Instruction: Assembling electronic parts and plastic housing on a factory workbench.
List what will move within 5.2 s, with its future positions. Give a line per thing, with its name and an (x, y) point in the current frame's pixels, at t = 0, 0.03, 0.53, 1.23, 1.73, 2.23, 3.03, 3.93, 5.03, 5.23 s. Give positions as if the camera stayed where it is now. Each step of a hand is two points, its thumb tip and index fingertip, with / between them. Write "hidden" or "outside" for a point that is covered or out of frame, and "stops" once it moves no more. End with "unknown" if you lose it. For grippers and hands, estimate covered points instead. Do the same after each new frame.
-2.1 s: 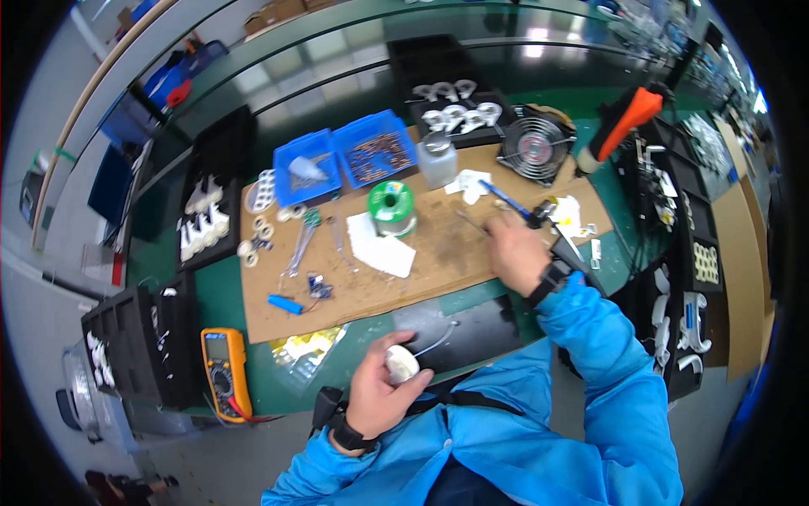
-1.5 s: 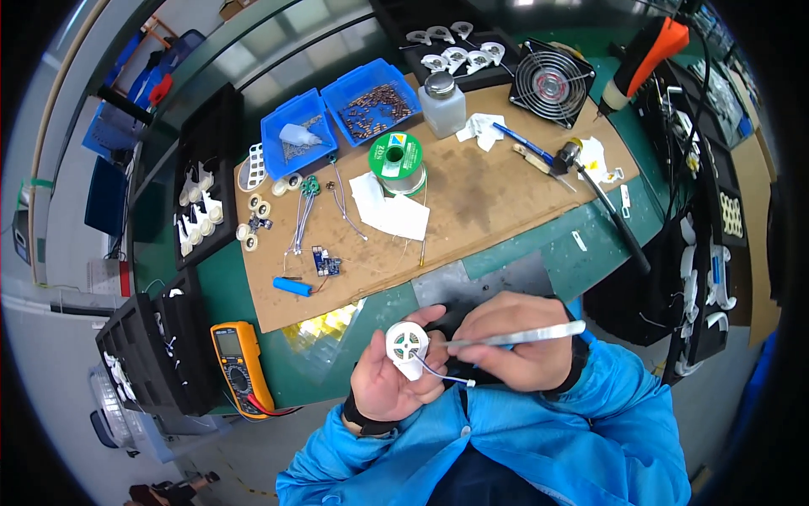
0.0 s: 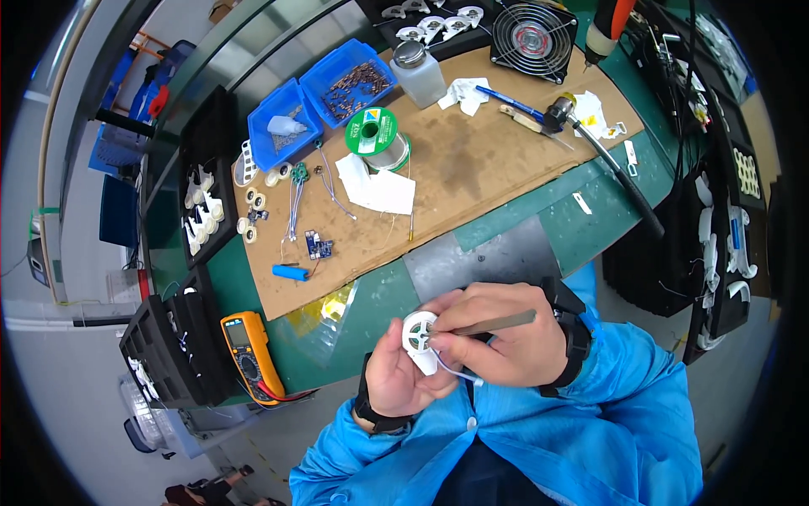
metal tweezers: (487, 325) (487, 328) (498, 342) (494, 350) (498, 322) (492, 320) (504, 298) (498, 347) (491, 286) (499, 311)
left hand: (387, 317)/(446, 320) (387, 315)/(448, 317) (381, 318)/(435, 316) (389, 314)/(443, 304) (385, 312)/(444, 304) (381, 310)/(443, 300) (370, 307)/(441, 301) (369, 308)/(442, 312) (389, 299)/(453, 314) (383, 300)/(449, 303)
right hand: (442, 346)/(437, 331) (441, 346)/(437, 331) (448, 352)/(442, 332) (448, 348)/(444, 334) (451, 339)/(444, 325) (444, 335)/(440, 320) (454, 333)/(445, 316) (448, 359)/(441, 342) (446, 332)/(436, 312) (450, 337)/(441, 316)

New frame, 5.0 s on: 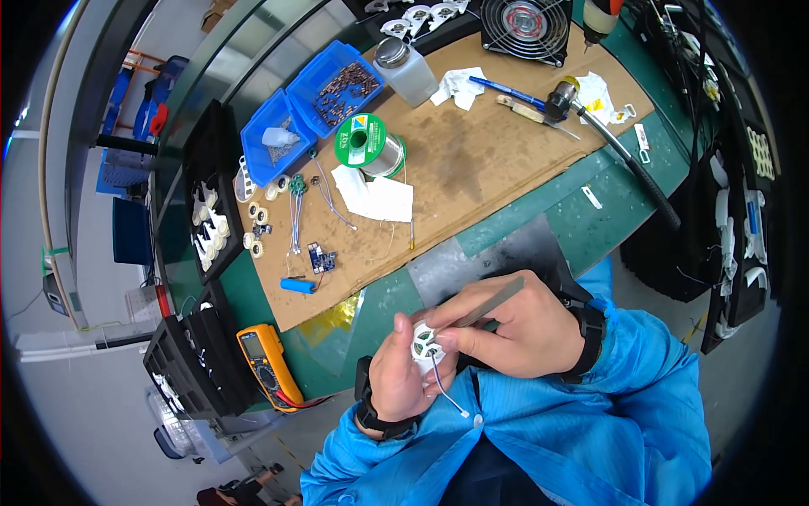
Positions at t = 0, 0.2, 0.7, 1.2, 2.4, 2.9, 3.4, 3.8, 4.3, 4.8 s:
white plastic housing with wire: (426, 347) (424, 343) (424, 345) (427, 354) (419, 308) (431, 341) (439, 310) (445, 320) (417, 304) hidden
metal tweezers: (487, 307) (495, 335) (491, 371) (475, 322) (525, 177) stops
cream plastic gear: hidden hidden hidden hidden (410, 297) (425, 328) (422, 260) (296, 225) (701, 133) (742, 108)
left hand: (392, 312)/(459, 322) (385, 313)/(453, 311) (384, 313)/(457, 311) (398, 317)/(456, 324) (426, 327)/(394, 268) (416, 334)/(427, 293) (430, 313)/(436, 273) (458, 328)/(440, 288) (410, 321)/(400, 292) (391, 313)/(376, 293)
right hand: (447, 347)/(436, 328) (451, 352)/(440, 333) (448, 369)/(435, 351) (448, 354)/(440, 342) (438, 322)/(417, 304) (432, 342)/(416, 312) (441, 279)/(417, 246) (308, 232)/(288, 216) (701, 154)/(709, 116) (742, 108)/(745, 111)

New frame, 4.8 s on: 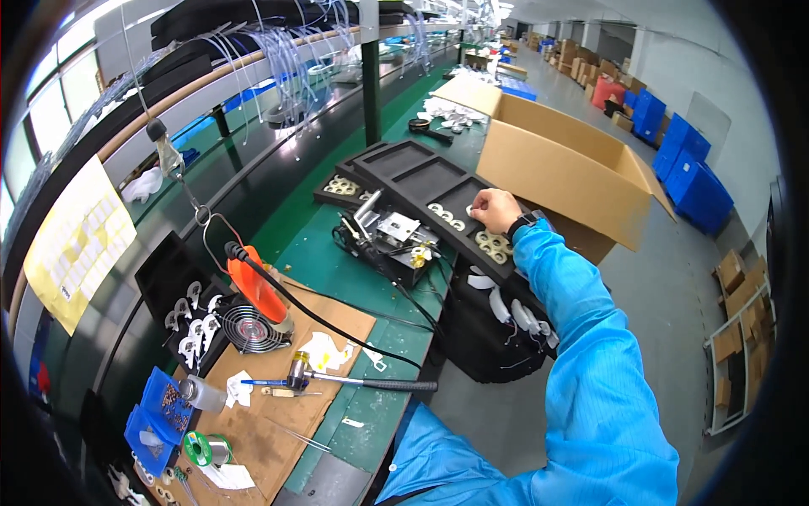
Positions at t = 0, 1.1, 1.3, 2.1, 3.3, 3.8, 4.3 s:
cream plastic gear: hidden (170, 475) (174, 473) outside hidden hidden hidden
cream plastic gear: (169, 494) (169, 494) (169, 494) (169, 494) (169, 494) (173, 491) outside
right hand: (471, 211)/(476, 208) (187, 482)/(185, 476) (186, 476)/(185, 470) outside/(166, 503) (182, 488)/(177, 475) (175, 494)/(179, 476) outside

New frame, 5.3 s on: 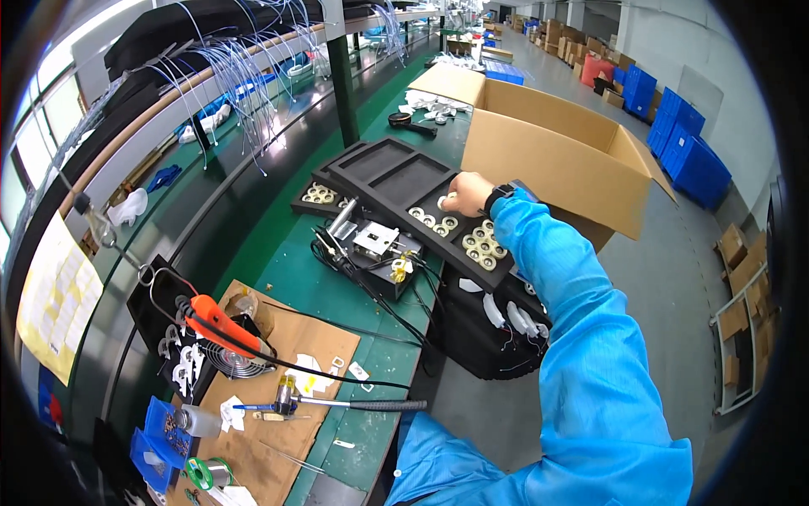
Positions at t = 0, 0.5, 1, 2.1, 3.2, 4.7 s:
right hand: (442, 204)/(455, 197) (433, 195)/(439, 187) (431, 196)/(438, 195) (458, 196)/(448, 191) (328, 468)/(303, 431) outside

